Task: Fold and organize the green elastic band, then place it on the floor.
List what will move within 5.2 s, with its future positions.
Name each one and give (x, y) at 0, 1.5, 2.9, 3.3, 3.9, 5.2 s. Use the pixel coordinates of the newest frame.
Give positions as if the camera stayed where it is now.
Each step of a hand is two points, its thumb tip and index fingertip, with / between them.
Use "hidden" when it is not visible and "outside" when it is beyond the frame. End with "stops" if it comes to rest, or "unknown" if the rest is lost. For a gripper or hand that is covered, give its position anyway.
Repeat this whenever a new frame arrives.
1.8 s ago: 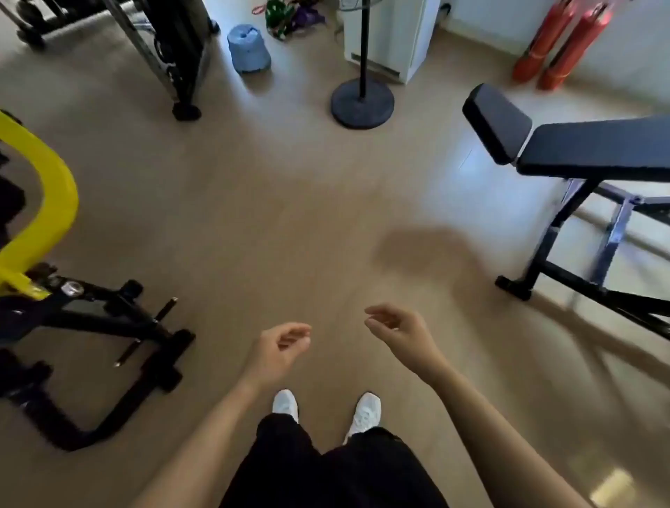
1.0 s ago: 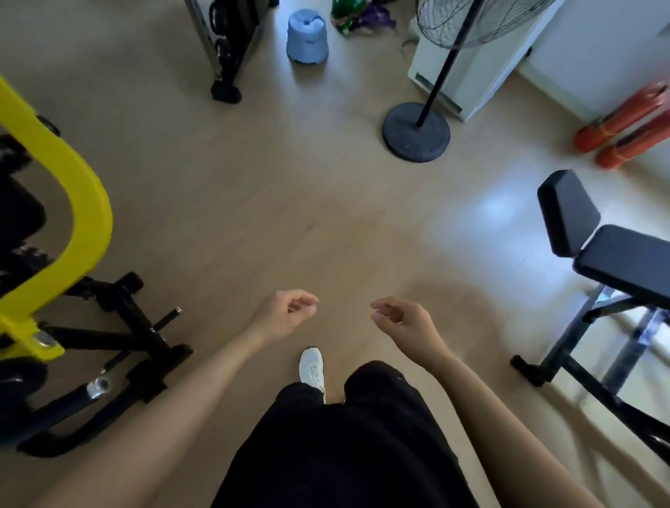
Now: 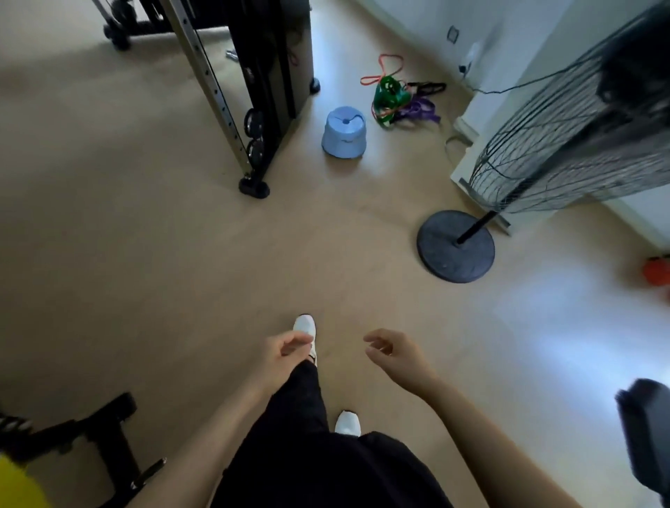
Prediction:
green elastic band: (389, 96) (389, 96) (389, 96) (389, 96) (391, 96) (398, 5)
left hand: (305, 351)/(313, 346) (364, 19)/(368, 20) outside (393, 31)/(395, 32) (392, 82)/(393, 82) outside/(406, 5)
right hand: (368, 350)/(364, 344) (415, 30)/(414, 32) outside (410, 43)/(409, 47) (406, 95)/(406, 96) outside

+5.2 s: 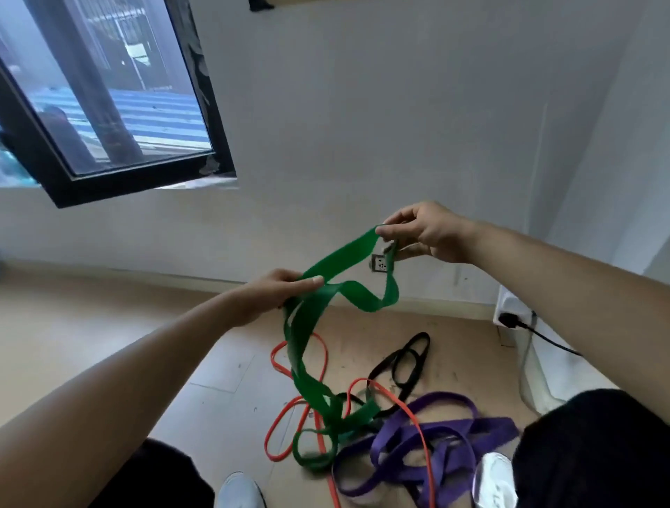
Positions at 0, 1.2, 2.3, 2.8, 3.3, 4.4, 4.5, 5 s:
green elastic band: (309, 319) (366, 374) (367, 341) (353, 334) (361, 309) (339, 293) (324, 288) (350, 259)
left hand: (324, 283)/(322, 299) (357, 293)/(356, 289) (306, 281)/(306, 269) (347, 294)/(347, 285) (380, 285)/(386, 280) (355, 239)/(359, 228) (359, 249)/(361, 238) (365, 280)/(360, 278)
right hand: (379, 234)/(381, 236) (377, 284)/(364, 267) (385, 237)/(385, 232) (374, 210)/(375, 215) (411, 197)/(406, 201) (361, 251)/(359, 247) (363, 245)/(363, 243) (406, 178)/(403, 177)

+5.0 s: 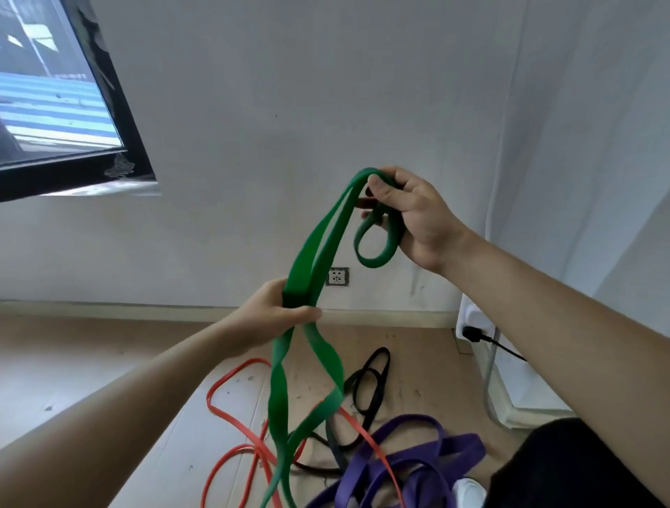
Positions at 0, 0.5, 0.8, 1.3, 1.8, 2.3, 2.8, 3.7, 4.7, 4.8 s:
green elastic band: (301, 288) (248, 323) (249, 323) (272, 361) (296, 330) (342, 319) (327, 324) (322, 329) (296, 353) (283, 355)
left hand: (321, 311)/(315, 308) (278, 262)/(277, 265) (276, 256)/(288, 263) (305, 290)/(313, 281) (303, 302)/(318, 276) (296, 311)/(311, 299) (300, 310)/(308, 292) (322, 292)/(320, 295) (315, 275)/(316, 270) (315, 276)/(313, 272)
right hand: (368, 184)/(364, 183) (392, 255)/(383, 261) (371, 337)/(362, 329) (312, 294)/(305, 284) (325, 283)/(323, 276) (343, 261)/(338, 260) (347, 254)/(341, 242) (350, 226)/(337, 218) (322, 292)/(317, 271) (317, 296)/(315, 282)

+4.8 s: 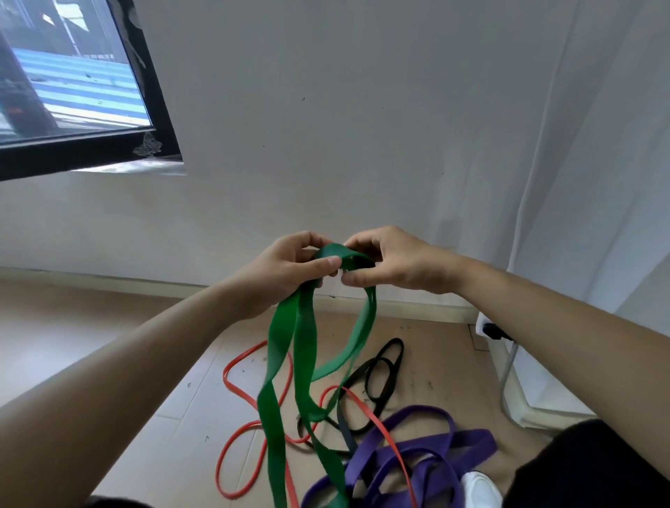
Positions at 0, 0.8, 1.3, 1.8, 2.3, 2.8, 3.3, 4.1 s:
green elastic band: (305, 335) (342, 322) (350, 255) (318, 314) (338, 252) (308, 297) (342, 316) (386, 321)
left hand: (341, 260)/(338, 256) (348, 291)/(351, 275) (327, 238)/(338, 226) (332, 271)/(333, 250) (333, 279)/(338, 259) (335, 250)/(344, 233) (334, 299)/(341, 276) (297, 363)/(302, 358)
right hand: (342, 280)/(339, 266) (388, 233)/(377, 220) (365, 296)/(360, 283) (337, 256)/(332, 250) (391, 224)/(377, 221) (355, 285)/(350, 269) (339, 239)/(342, 237) (398, 238)/(409, 246)

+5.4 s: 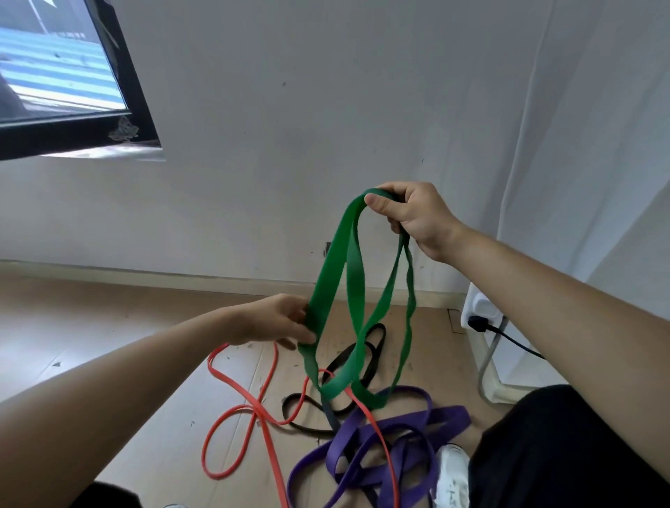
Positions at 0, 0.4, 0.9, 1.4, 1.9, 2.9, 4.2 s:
green elastic band: (355, 288) (368, 276) (354, 277) (355, 297) (337, 276) (320, 284) (348, 253)
left hand: (312, 336)/(325, 322) (271, 338)/(284, 324) (230, 279)/(233, 271) (237, 278)/(233, 278) (236, 289)/(226, 304) (328, 256)/(325, 244) (372, 267)/(360, 243)
right hand: (368, 199)/(367, 202) (399, 201)/(398, 205) (394, 225)/(399, 231) (399, 244)/(405, 249) (386, 251)/(385, 251) (329, 261)/(327, 244) (352, 163)/(358, 145)

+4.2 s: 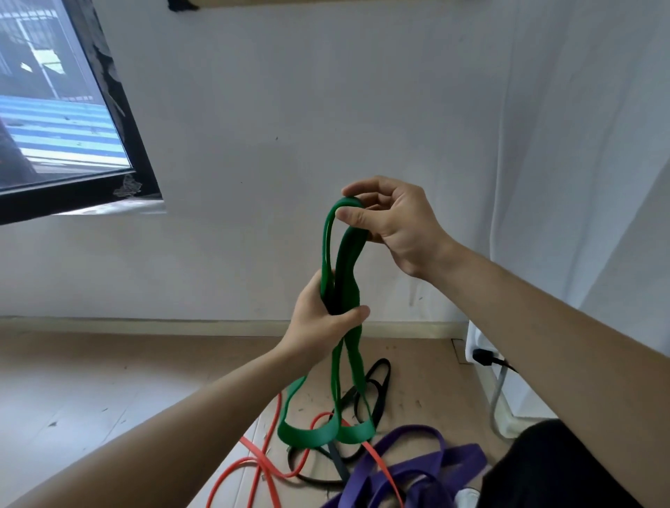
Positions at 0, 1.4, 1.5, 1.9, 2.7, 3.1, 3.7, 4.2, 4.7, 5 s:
green elastic band: (343, 299) (296, 334) (302, 316) (315, 301) (308, 325) (310, 311) (303, 322) (330, 328) (333, 320) (347, 341)
left hand: (368, 310)/(354, 287) (318, 328)/(318, 307) (316, 328)/(313, 306) (328, 312)/(325, 301) (319, 300)/(319, 278) (319, 310)/(312, 295) (308, 284)/(310, 267) (310, 292)/(304, 276) (367, 314)/(331, 269) (327, 304)/(330, 294)
right hand: (341, 215)/(346, 198) (320, 325)/(315, 310) (322, 317)/(318, 301) (345, 255)/(341, 244) (317, 304)/(317, 295) (327, 294)/(324, 280) (321, 287)/(315, 270) (331, 287)/(334, 277) (328, 267)/(337, 268) (343, 279)/(346, 278)

